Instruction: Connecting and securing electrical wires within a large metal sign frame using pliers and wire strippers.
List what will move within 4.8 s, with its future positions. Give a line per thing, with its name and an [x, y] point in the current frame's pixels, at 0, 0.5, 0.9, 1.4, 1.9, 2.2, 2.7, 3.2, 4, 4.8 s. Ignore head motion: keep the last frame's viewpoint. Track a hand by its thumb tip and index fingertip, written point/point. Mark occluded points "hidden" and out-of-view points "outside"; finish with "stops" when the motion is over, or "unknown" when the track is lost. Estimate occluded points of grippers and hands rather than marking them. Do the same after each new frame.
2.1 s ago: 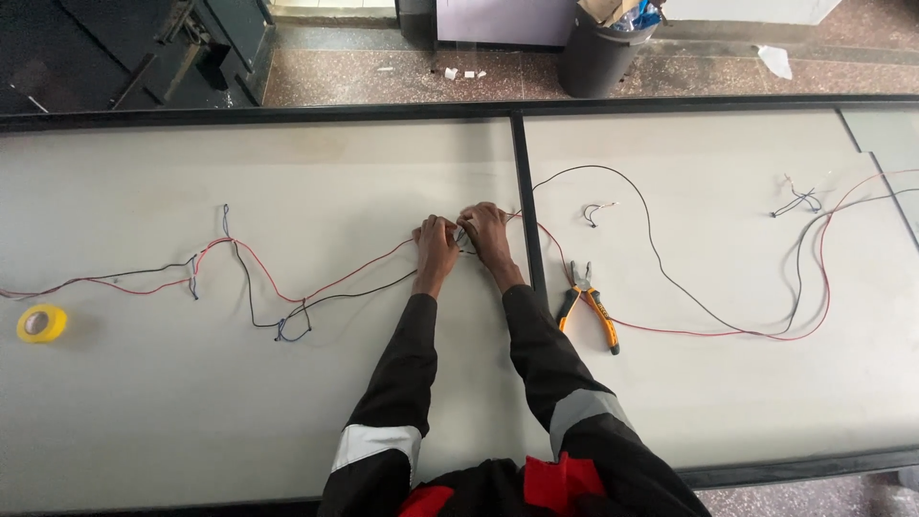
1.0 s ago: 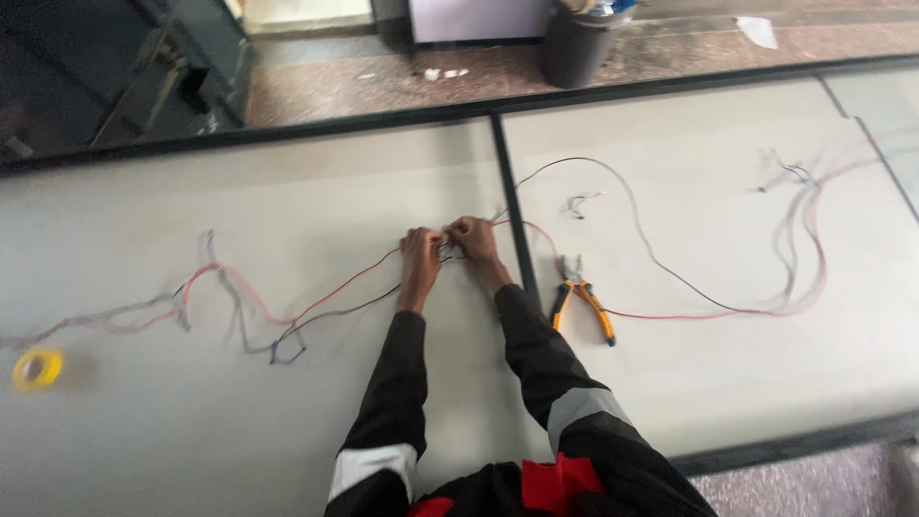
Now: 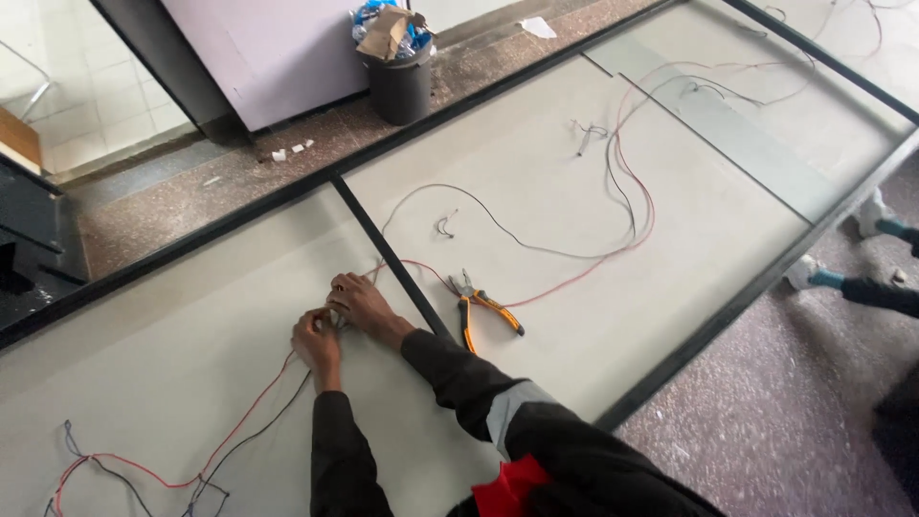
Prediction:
long black wire: [438, 185] [414, 190] [420, 192] [416, 189] [415, 191] [418, 190] [415, 186] [422, 187] stops

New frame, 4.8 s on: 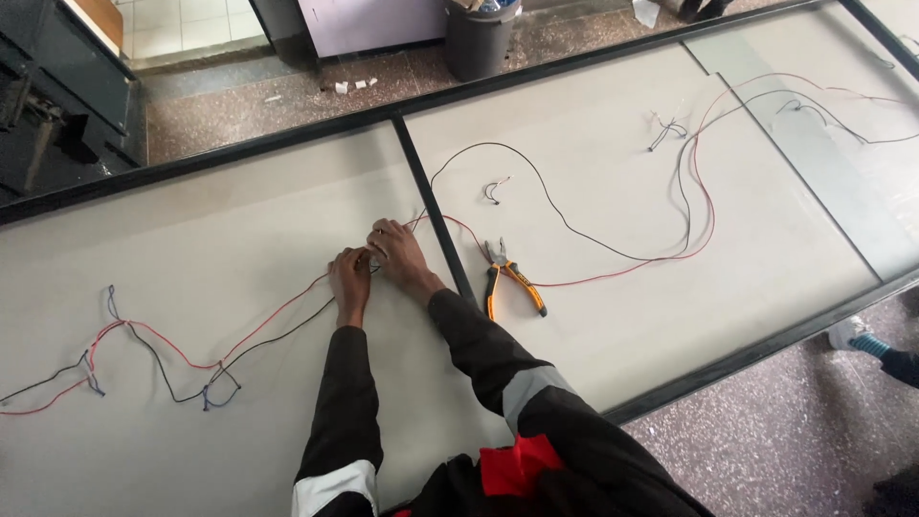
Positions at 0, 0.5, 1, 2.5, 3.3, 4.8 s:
long black wire: [488, 142] [477, 138] [483, 130] [476, 137] [464, 135] [476, 136]
right hand: [366, 243]/[368, 243] [375, 234]/[371, 236] [374, 225]/[374, 227] [367, 241]/[365, 239] [369, 228]/[369, 229] [371, 243]/[374, 242]

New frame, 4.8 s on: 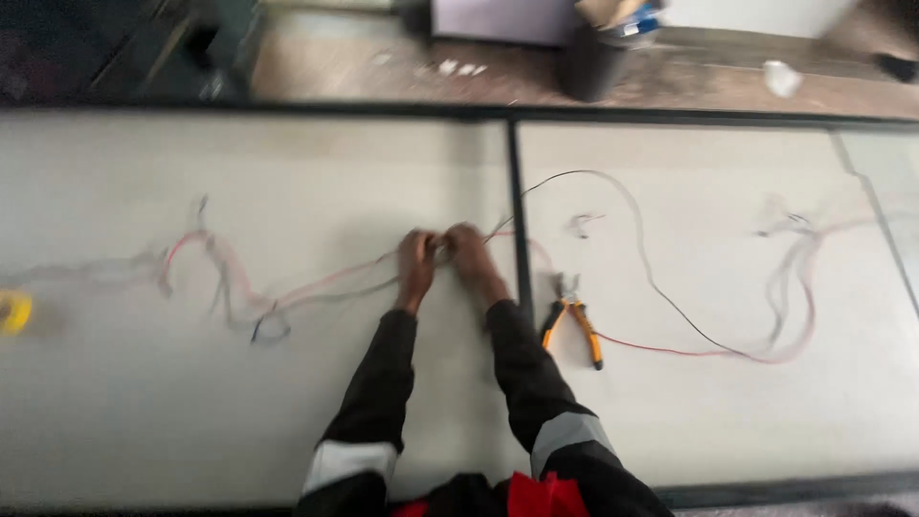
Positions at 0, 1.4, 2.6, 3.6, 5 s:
long red wire: [537, 246] [547, 250] [543, 254] [541, 245] [545, 284]
long black wire: [582, 171] [597, 173] [588, 175] [606, 197] [606, 197]
short connector lead with dark plug: [439, 250] [448, 248] [440, 253] [446, 232] [408, 259]
left hand: [440, 233]/[439, 238] [444, 240]/[449, 243] [435, 237]/[437, 244] [438, 234]/[445, 233] [458, 253]/[451, 255]
right hand: [439, 241]/[442, 241] [450, 233]/[446, 234] [440, 236]/[439, 243] [531, 291]/[535, 281] [617, 329]/[620, 325]

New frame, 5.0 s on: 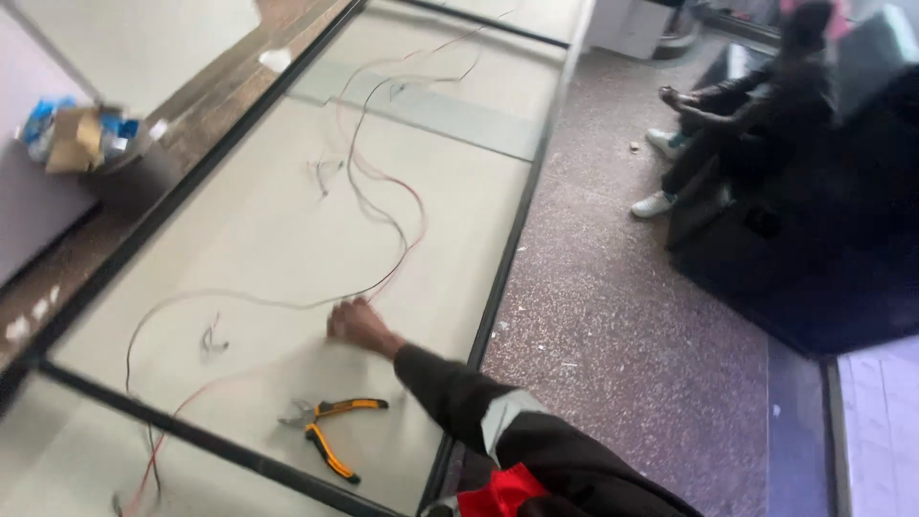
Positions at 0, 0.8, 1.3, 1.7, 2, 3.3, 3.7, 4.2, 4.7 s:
orange-handled pliers: [319, 424] [319, 424] [319, 424] [319, 424] [319, 424] [319, 424] [319, 424] [319, 424] [329, 402]
long red wire: [237, 375] [258, 366] [291, 331] [273, 325] [237, 342] [226, 332] [234, 331] [268, 316] [254, 308]
long black wire: [187, 294] [141, 320] [221, 307] [249, 317] [230, 337] [231, 326] [235, 322] [262, 302] [199, 295]
short curled connector lead: [211, 337] [211, 337] [208, 337] [207, 337] [203, 348] [225, 320] stops
left hand: [103, 469]/[96, 480] [202, 411]/[173, 409] [243, 351]/[163, 328] [219, 332]/[212, 339] [219, 346]/[204, 349] [215, 350]/[207, 352] [225, 344]/[220, 352] [238, 330]/[234, 332] [234, 322]/[228, 328]
right hand: [330, 330]/[330, 324] [298, 336]/[264, 290] [325, 296]/[310, 300] [287, 312]/[278, 279] [241, 351]/[226, 331] [235, 315]/[240, 308] [243, 316]/[242, 306] [286, 355]/[289, 346] [348, 410]/[367, 402]

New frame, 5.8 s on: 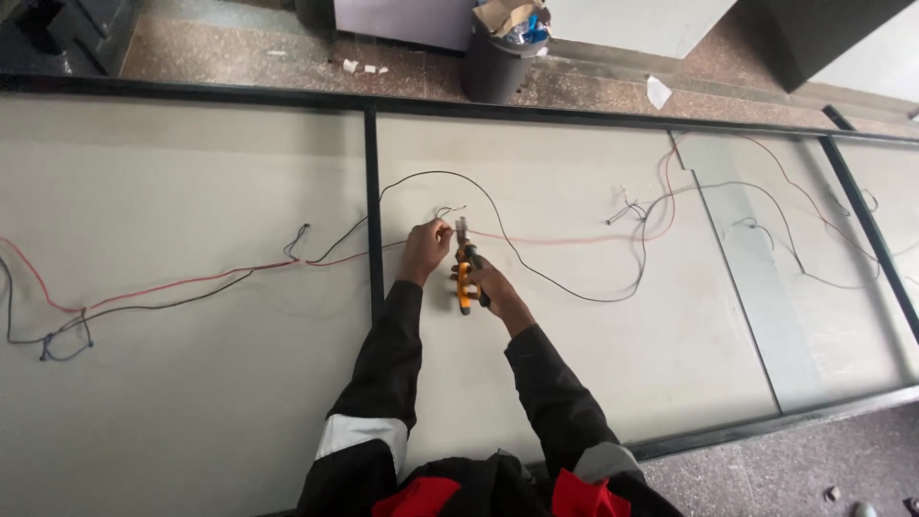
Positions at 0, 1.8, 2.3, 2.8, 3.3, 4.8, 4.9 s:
orange-handled pliers: [465, 261] [456, 253] [463, 245] [528, 258] stops
long red wire: [481, 234] [457, 235] [471, 232] [466, 212] [449, 221] [459, 203] [469, 210]
left hand: [453, 230]/[450, 231] [418, 244]/[423, 228] [434, 229]/[436, 225] [433, 207]/[435, 209] [423, 202]/[423, 204] stops
right hand: [458, 278]/[457, 251] [460, 250]/[471, 254] [457, 259]/[471, 251] [463, 228]/[465, 233] [446, 222]/[450, 237] [418, 236]/[433, 223] [426, 237]/[437, 218]

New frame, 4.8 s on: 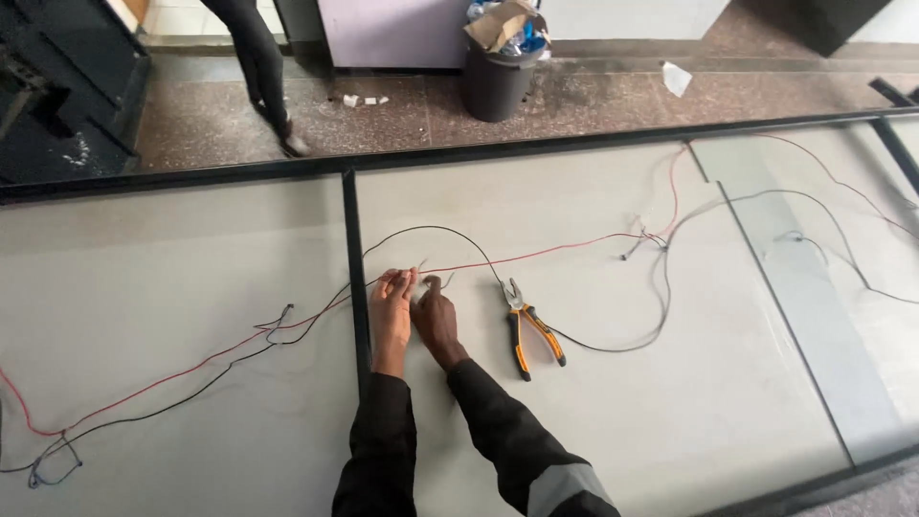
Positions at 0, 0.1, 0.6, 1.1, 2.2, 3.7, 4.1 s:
long red wire: [445, 269] [456, 275] [444, 273] [458, 283] [450, 286] [437, 285] [444, 293]
short curled connector lead: [429, 279] [433, 276] [432, 279] [430, 284] [457, 278] [434, 284] [437, 291]
left hand: [408, 273]/[401, 276] [409, 272]/[402, 275] [413, 274]/[410, 271] [414, 271]/[421, 271] [436, 272]/[440, 271] [436, 289]/[438, 289] [431, 287]/[435, 289]
right hand: [409, 303]/[424, 287] [417, 303]/[427, 281] [416, 296]/[423, 287] [426, 294]/[426, 297] [454, 282]/[453, 277] [431, 274]/[437, 277] [458, 277]/[459, 275]

